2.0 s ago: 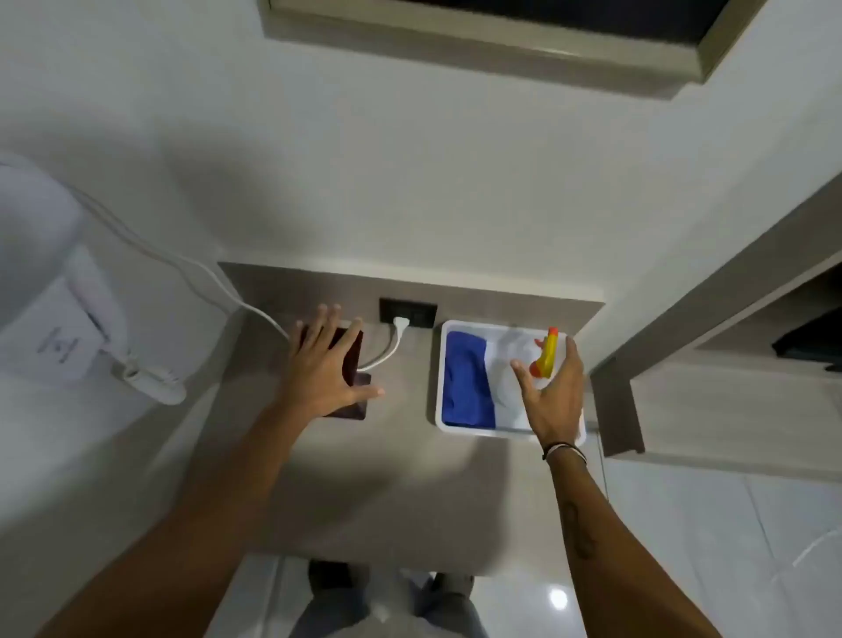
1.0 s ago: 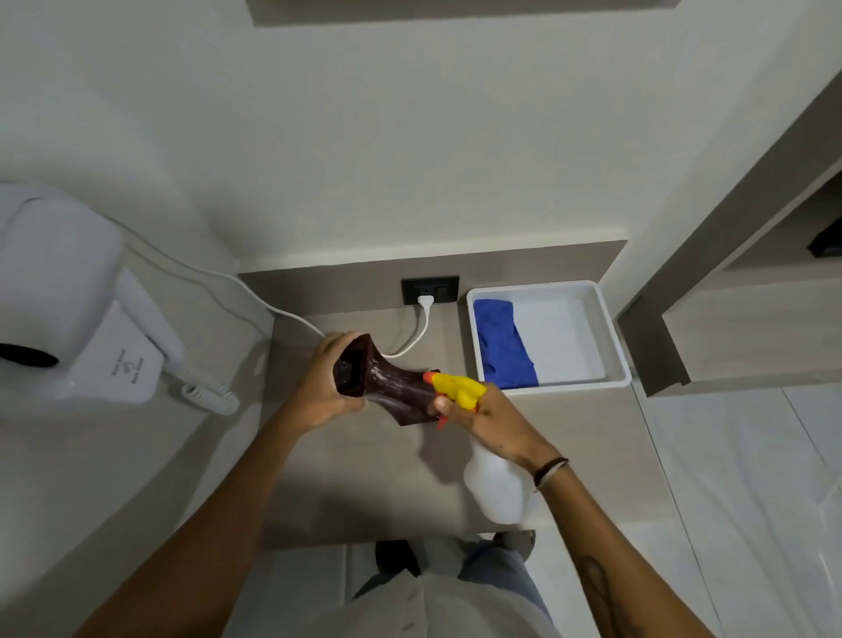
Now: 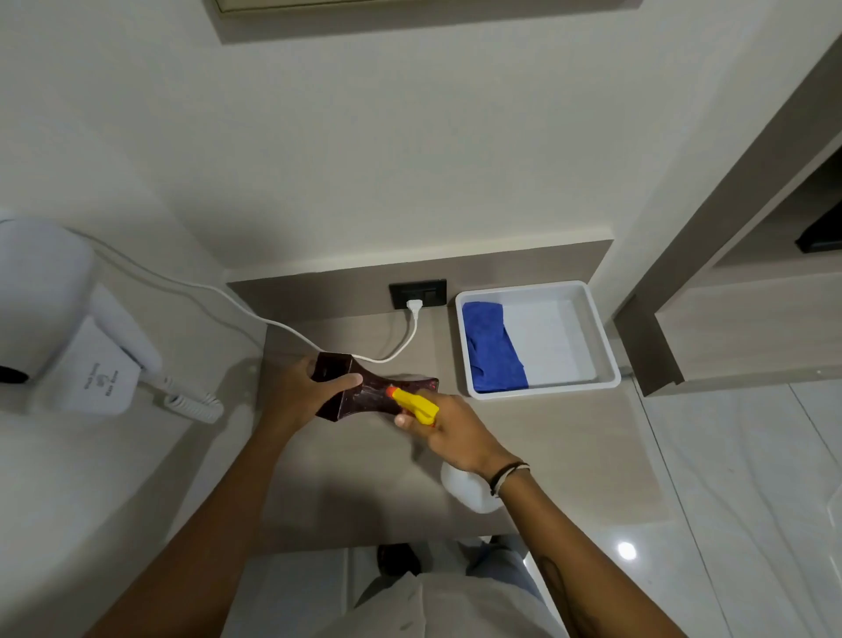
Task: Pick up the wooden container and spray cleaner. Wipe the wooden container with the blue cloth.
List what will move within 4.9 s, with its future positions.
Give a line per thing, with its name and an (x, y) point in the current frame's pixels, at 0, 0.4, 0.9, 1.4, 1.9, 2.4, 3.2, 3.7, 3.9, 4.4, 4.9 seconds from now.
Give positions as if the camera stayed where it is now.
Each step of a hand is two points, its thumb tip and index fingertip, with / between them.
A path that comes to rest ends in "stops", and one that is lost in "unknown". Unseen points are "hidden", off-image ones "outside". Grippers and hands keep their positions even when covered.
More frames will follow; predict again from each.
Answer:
dark red wooden container: (372, 392) (381, 387) (370, 399) (375, 412) (375, 389) (378, 394) (383, 376) (384, 375) (384, 374) (384, 372) (370, 390)
spray bottle with yellow trigger head: (450, 454) (475, 449) (447, 457) (464, 458) (448, 453) (477, 448) (552, 326) stops
blue cloth: (493, 349) (493, 349) (493, 349) (493, 349) (493, 349) (493, 349) (493, 349) (493, 349) (493, 349) (488, 330) (432, 384)
left hand: (358, 378)/(338, 365) (358, 421)/(336, 349) (364, 386)/(353, 368) (344, 445)/(342, 357) (364, 374)/(346, 383) (362, 368)/(340, 384) (386, 406)/(367, 340) (391, 402)/(362, 335) (391, 402)/(360, 336) (390, 398)/(363, 335) (353, 417)/(347, 351)
right hand: (399, 415)/(398, 401) (426, 408)/(435, 398) (396, 424)/(402, 414) (427, 437)/(437, 429) (393, 419)/(396, 400) (441, 424)/(451, 412) (546, 309)/(556, 287) (483, 349)/(487, 312) (480, 355)/(479, 314) (481, 344)/(482, 308) (443, 409)/(444, 364)

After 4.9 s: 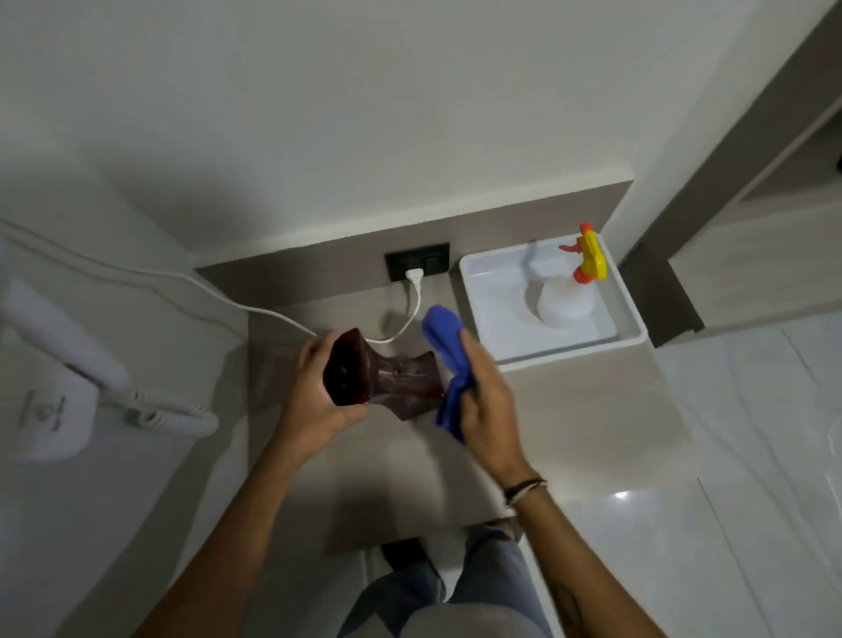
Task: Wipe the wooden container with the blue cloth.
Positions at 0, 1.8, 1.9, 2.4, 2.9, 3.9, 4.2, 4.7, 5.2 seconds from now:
dark red wooden container: (385, 378) (377, 378) (379, 372) (373, 382) (370, 385) (396, 376) (381, 376) (384, 385) (390, 384)
blue cloth: (450, 362) (428, 356) (435, 371) (431, 366) (396, 357) (350, 369) (435, 364) (444, 391) (446, 348)
left hand: (369, 410)/(353, 336) (361, 418)/(340, 343) (369, 401)/(337, 329) (357, 441)/(334, 343) (348, 431)/(318, 375) (359, 426)/(333, 364) (364, 413)/(338, 351) (379, 438)/(336, 334) (366, 423)/(338, 345)
right hand: (471, 390)/(466, 339) (436, 392)/(433, 346) (458, 386)/(449, 347) (449, 370)/(450, 328) (427, 397)/(410, 347) (380, 415)/(369, 358) (452, 390)/(447, 345) (461, 381)/(446, 352) (453, 362)/(465, 325)

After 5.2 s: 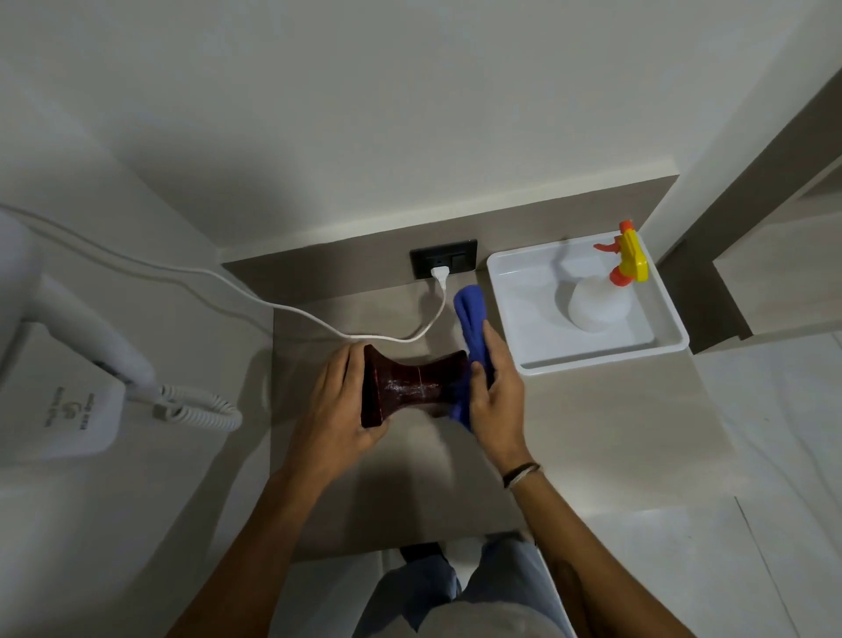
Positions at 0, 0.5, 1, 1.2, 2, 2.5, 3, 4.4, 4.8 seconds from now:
blue cloth: (472, 349) (379, 377) (443, 352) (393, 362) (466, 403) (406, 372) (446, 359) (464, 393) (458, 391)
left hand: (389, 424)/(362, 344) (381, 415)/(361, 349) (391, 412)/(359, 336) (385, 416)/(356, 348) (386, 438)/(362, 339) (380, 432)/(359, 359) (389, 427)/(356, 353) (403, 472)/(371, 333) (393, 404)/(368, 347)
right hand: (480, 365)/(493, 326) (401, 438)/(387, 373) (452, 407)/(450, 354) (421, 414)/(405, 358) (480, 381)/(465, 354) (433, 438)/(419, 379) (456, 409)/(452, 354) (479, 375)/(467, 347) (473, 386)/(469, 350)

